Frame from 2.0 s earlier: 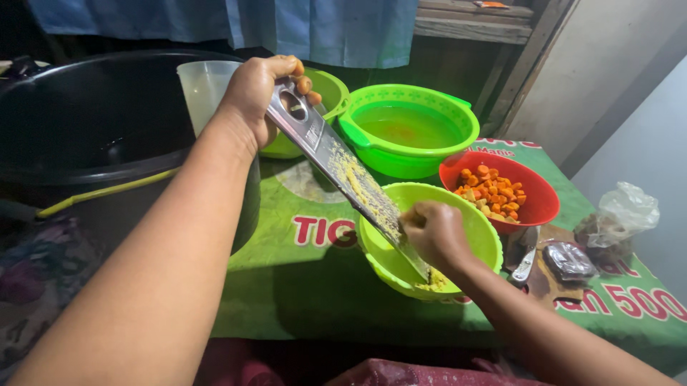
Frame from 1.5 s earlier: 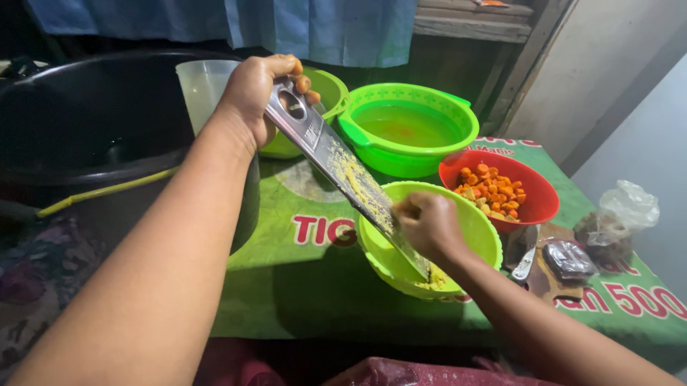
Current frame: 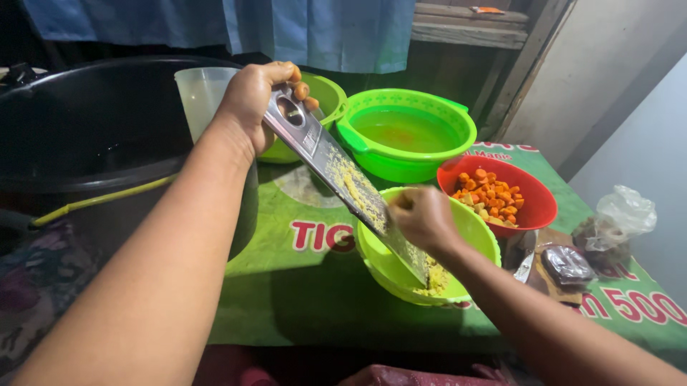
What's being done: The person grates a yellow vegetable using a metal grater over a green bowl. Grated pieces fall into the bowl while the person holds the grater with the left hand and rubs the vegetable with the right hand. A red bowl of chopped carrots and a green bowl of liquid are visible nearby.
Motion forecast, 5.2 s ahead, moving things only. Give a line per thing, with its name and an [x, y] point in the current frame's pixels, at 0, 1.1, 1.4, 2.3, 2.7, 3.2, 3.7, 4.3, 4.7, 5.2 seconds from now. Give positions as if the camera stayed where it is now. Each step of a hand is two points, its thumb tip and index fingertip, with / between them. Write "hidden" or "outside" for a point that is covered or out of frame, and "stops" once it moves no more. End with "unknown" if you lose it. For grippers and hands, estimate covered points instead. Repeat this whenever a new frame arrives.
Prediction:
small yellow vegetable piece: [389, 208] [391, 214] [383, 206] [359, 182] [387, 211] [394, 217] [396, 219] [381, 189] [336, 172] [404, 225]
right hand: [391, 207]/[390, 209] [394, 210]/[397, 216] [383, 210]/[387, 211] [373, 194]/[372, 190] [392, 211]/[391, 215] [397, 216]/[397, 218] [397, 218]/[398, 219] [388, 193]/[383, 185] [343, 175]/[344, 171] [407, 224]/[406, 226]

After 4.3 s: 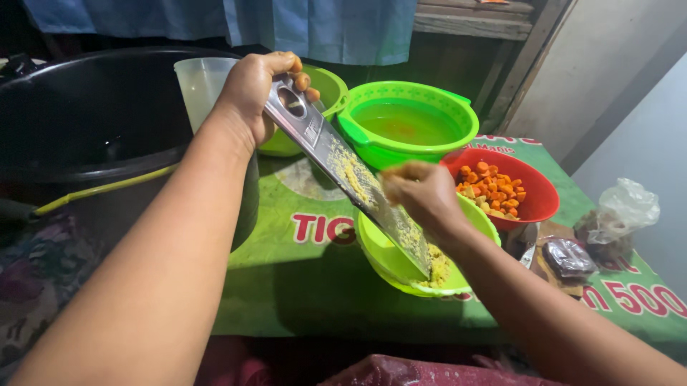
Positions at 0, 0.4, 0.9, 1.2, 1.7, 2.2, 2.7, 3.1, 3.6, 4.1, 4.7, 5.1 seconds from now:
small yellow vegetable piece: [382, 181] [337, 164] [404, 218] [341, 164] [422, 219] [384, 198] [390, 207] [395, 214] [396, 214] [389, 208] [355, 170] [382, 195]
right hand: [389, 185]/[384, 178] [344, 167]/[344, 163] [407, 217]/[407, 219] [348, 165]/[344, 160] [422, 215]/[422, 213] [386, 207]/[385, 198] [391, 206]/[389, 203] [392, 213]/[391, 209] [396, 215]/[391, 210] [390, 212]/[388, 207] [371, 188]/[365, 176] [379, 196]/[380, 191]

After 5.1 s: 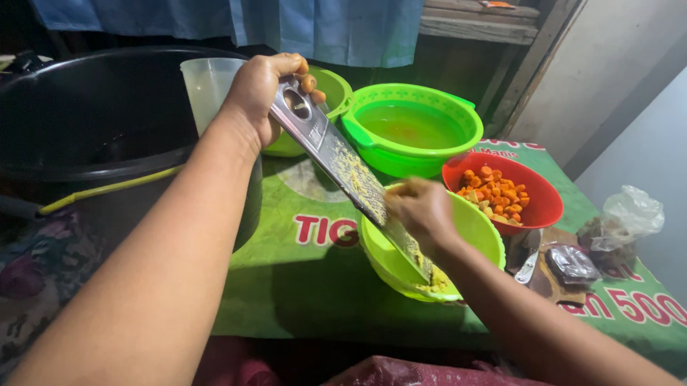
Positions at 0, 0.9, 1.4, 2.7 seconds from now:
small yellow vegetable piece: [386, 197] [401, 215] [399, 213] [392, 205]
right hand: [384, 198]/[384, 192] [396, 214]/[394, 209] [395, 216]/[393, 209] [399, 213]/[395, 204]

